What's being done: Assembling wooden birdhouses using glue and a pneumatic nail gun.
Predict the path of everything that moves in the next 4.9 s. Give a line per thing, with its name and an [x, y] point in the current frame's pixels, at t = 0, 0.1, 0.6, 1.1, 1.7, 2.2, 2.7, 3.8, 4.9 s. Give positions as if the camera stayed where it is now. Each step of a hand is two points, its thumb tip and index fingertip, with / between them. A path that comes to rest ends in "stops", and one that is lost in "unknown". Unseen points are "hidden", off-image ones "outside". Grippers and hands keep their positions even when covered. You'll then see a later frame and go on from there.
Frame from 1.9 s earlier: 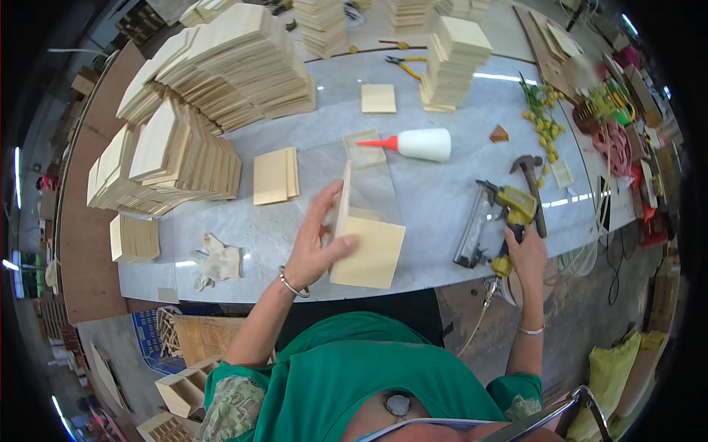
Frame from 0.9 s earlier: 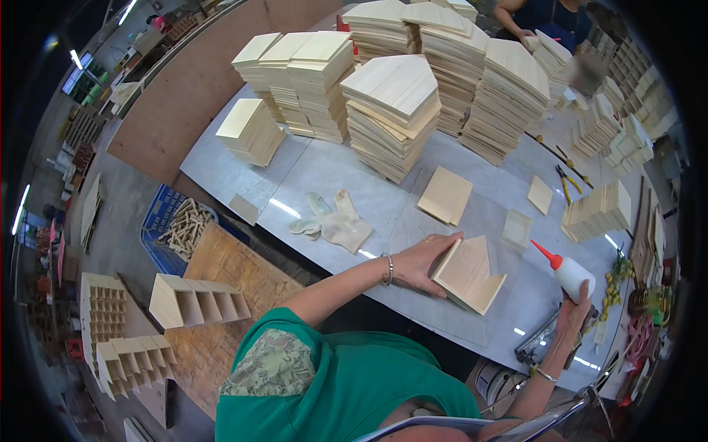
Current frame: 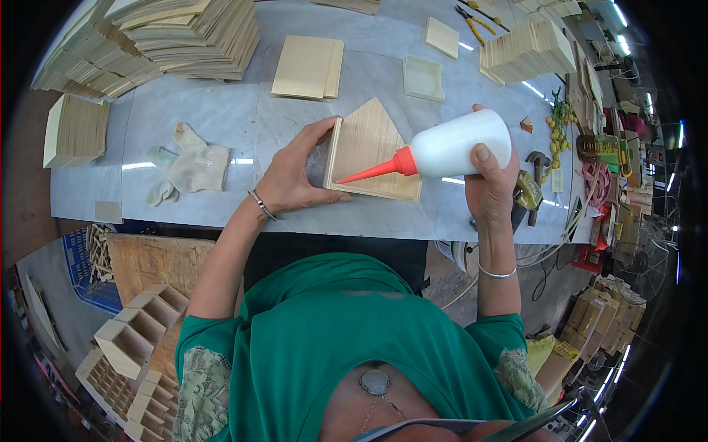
white glue bottle with red nozzle: [454, 147] [449, 147] [442, 141] [449, 117] [463, 111] [445, 149] [472, 162] [515, 188] [504, 125]
right hand: [476, 146]/[476, 109] [471, 148]/[474, 107] [464, 148]/[474, 101] [471, 122]/[483, 82] [494, 109]/[496, 79] [468, 153]/[480, 106] [494, 167]/[504, 122] [532, 194]/[541, 158] [533, 124]/[526, 114]

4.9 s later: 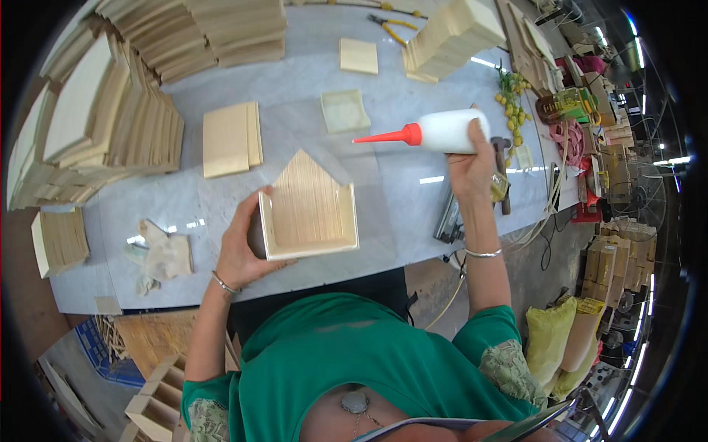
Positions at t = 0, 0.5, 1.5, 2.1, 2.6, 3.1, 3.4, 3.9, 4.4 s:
white glue bottle with red nozzle: [446, 131] [420, 116] [423, 122] stops
wooden birdhouse body: [308, 212] [318, 247] [318, 247] [318, 247] [318, 247] [320, 260] [323, 258] [327, 256] [328, 245]
pentagonal wooden panel: [80, 99] [80, 99] [235, 196] [315, 182] [314, 202] [314, 203] [315, 203] [313, 202] [316, 194]
left hand: [294, 259]/[265, 191] [184, 229]/[122, 177] [157, 240]/[233, 175] [272, 232]/[255, 206] [284, 255]/[264, 228] [280, 250]/[266, 233] [274, 249]/[266, 235] [272, 249]/[266, 238] [273, 239]/[270, 230]
right hand: [475, 121]/[467, 110] [441, 104]/[438, 107] [331, 202]/[327, 181] [360, 199]/[361, 183] [358, 215]/[366, 199] [370, 219]/[377, 201] [368, 243]/[372, 236] [370, 241]/[370, 235] [371, 229]/[373, 225]

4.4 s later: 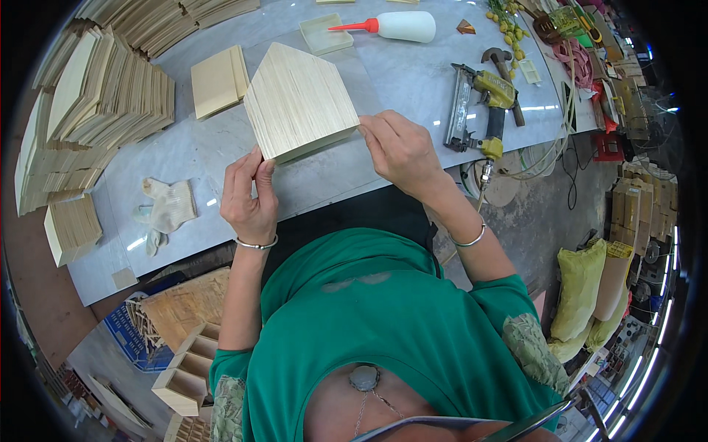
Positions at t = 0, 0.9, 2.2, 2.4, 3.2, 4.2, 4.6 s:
yellow pneumatic nail gun: [485, 103] [485, 103] [483, 99] [487, 107] [421, 123] [369, 129] [359, 130]
wooden birdhouse body: [315, 145] [314, 144] [316, 143] [313, 145] [310, 146] [297, 153] [293, 154]
pentagonal wooden panel: [300, 103] [298, 100] [300, 101] [297, 101] [293, 99] [288, 99] [285, 100]
left hand: [264, 157]/[260, 149] [274, 159]/[263, 140] [271, 154]/[267, 140] [276, 154]/[270, 140] stops
right hand: [367, 133]/[366, 126] [369, 133]/[368, 125] [487, 110]/[509, 112] [487, 115]/[489, 118] [416, 157]/[429, 152] [371, 175]/[390, 162] [368, 174]/[387, 165]

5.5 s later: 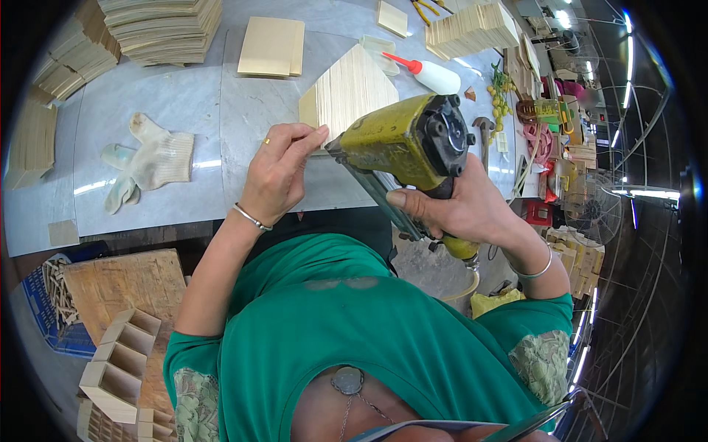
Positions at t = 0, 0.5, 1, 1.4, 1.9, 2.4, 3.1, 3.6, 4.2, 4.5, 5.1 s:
yellow pneumatic nail gun: [404, 155] [432, 157] [445, 151] [459, 157] [476, 159] [478, 163] [469, 111] [444, 99] [450, 109] [473, 157] [449, 154]
wooden birdhouse body: [310, 110] [317, 110] [322, 101] [314, 93] [327, 133] [327, 134] [326, 113] [323, 113] [319, 114] [323, 114] [318, 111]
pentagonal wooden panel: [352, 94] [359, 100] [357, 101] [355, 98] [362, 104] [361, 104] [360, 106] [360, 111] [358, 116] [363, 100] [359, 98]
left hand: [302, 154]/[325, 130] [328, 123]/[323, 96] [329, 112]/[322, 89] [331, 118]/[328, 99] [333, 89]/[343, 99] [337, 94]/[342, 98] [345, 117]/[322, 95] [342, 118]/[318, 94] [338, 117]/[316, 96] [340, 120]/[319, 94] [338, 113]/[318, 94]
right hand: [390, 197]/[397, 179] [418, 185]/[429, 184] [431, 183]/[440, 177] [441, 190]/[448, 184] [451, 191]/[461, 192] [452, 192]/[460, 195] [444, 152]/[442, 131] [434, 128]/[426, 105] [465, 149]/[459, 119] [482, 195]/[476, 164] [457, 190]/[442, 145]

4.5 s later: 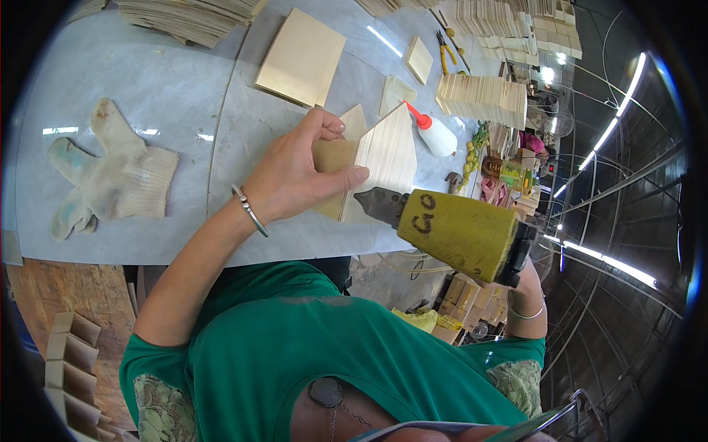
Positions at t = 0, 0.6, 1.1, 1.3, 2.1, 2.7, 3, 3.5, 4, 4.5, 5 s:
yellow pneumatic nail gun: [456, 232] [445, 236] [431, 202] [420, 193] [451, 219] [451, 219] [451, 219] [446, 216] [454, 227] [455, 223] [441, 251]
wooden birdhouse body: [336, 158] [335, 156] [318, 161] [311, 132] [360, 216] [355, 213] [362, 207] hidden hidden hidden hidden
pentagonal wooden panel: [385, 160] [385, 159] [367, 166] [349, 158] [378, 176] [375, 172] [373, 172] [373, 186] [368, 183] stops
left hand: [354, 174]/[337, 131] [362, 173]/[336, 132] [357, 157]/[338, 121] [343, 144]/[332, 104] [344, 228]/[377, 199] [339, 226]/[372, 199] [345, 222]/[369, 197] [353, 216]/[394, 192] [357, 215]/[398, 194] stops
right hand: [461, 276]/[461, 245] [451, 281]/[446, 233] [426, 219]/[439, 206] [407, 207]/[432, 194] [380, 193]/[361, 183] [372, 186]/[359, 178] [415, 208]/[437, 198] [437, 235]/[439, 222] [438, 260]/[435, 244] [442, 257]/[447, 240] [428, 286]/[433, 268]

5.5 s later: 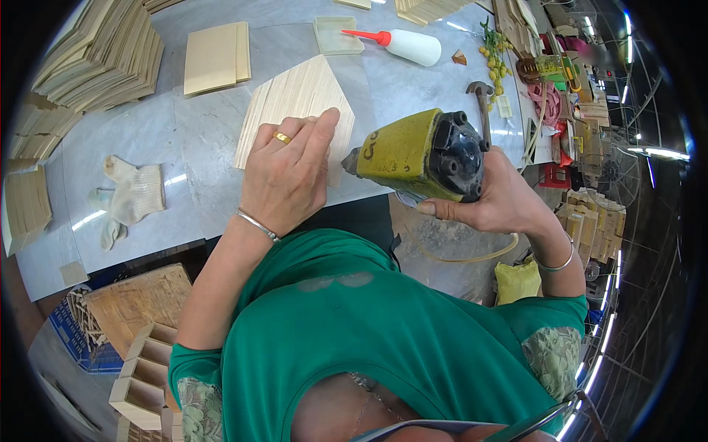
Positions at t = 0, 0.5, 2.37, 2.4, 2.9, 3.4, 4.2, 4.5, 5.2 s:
yellow pneumatic nail gun: [418, 157] [416, 165] [420, 114] [417, 111] [431, 105] [438, 109] [445, 113] stops
pentagonal wooden panel: [297, 114] [298, 116] [113, 435] [116, 439] [130, 431] [126, 426] hidden hidden hidden
rectangular wooden panel: [212, 57] [212, 57] [212, 57] [212, 57] [212, 57] [212, 57] [209, 58] [207, 59] [261, 121]
small square wooden panel: outside outside outside outside outside outside outside outside [350, 38]
left hand: [316, 152]/[334, 111] [317, 159]/[336, 113] [135, 440]/[124, 430] outside/[128, 436] [144, 432]/[135, 426] [146, 434]/[136, 426] [218, 76]/[175, 64] [217, 82]/[175, 58] [251, 134]/[243, 133]
right hand: [425, 211]/[440, 185] [430, 213]/[444, 183] [412, 104]/[417, 82] [408, 105]/[412, 83] [403, 119]/[405, 102] [402, 129]/[402, 112] [406, 119]/[407, 104] [349, 1]/[373, 2] [351, 47]/[365, 35]

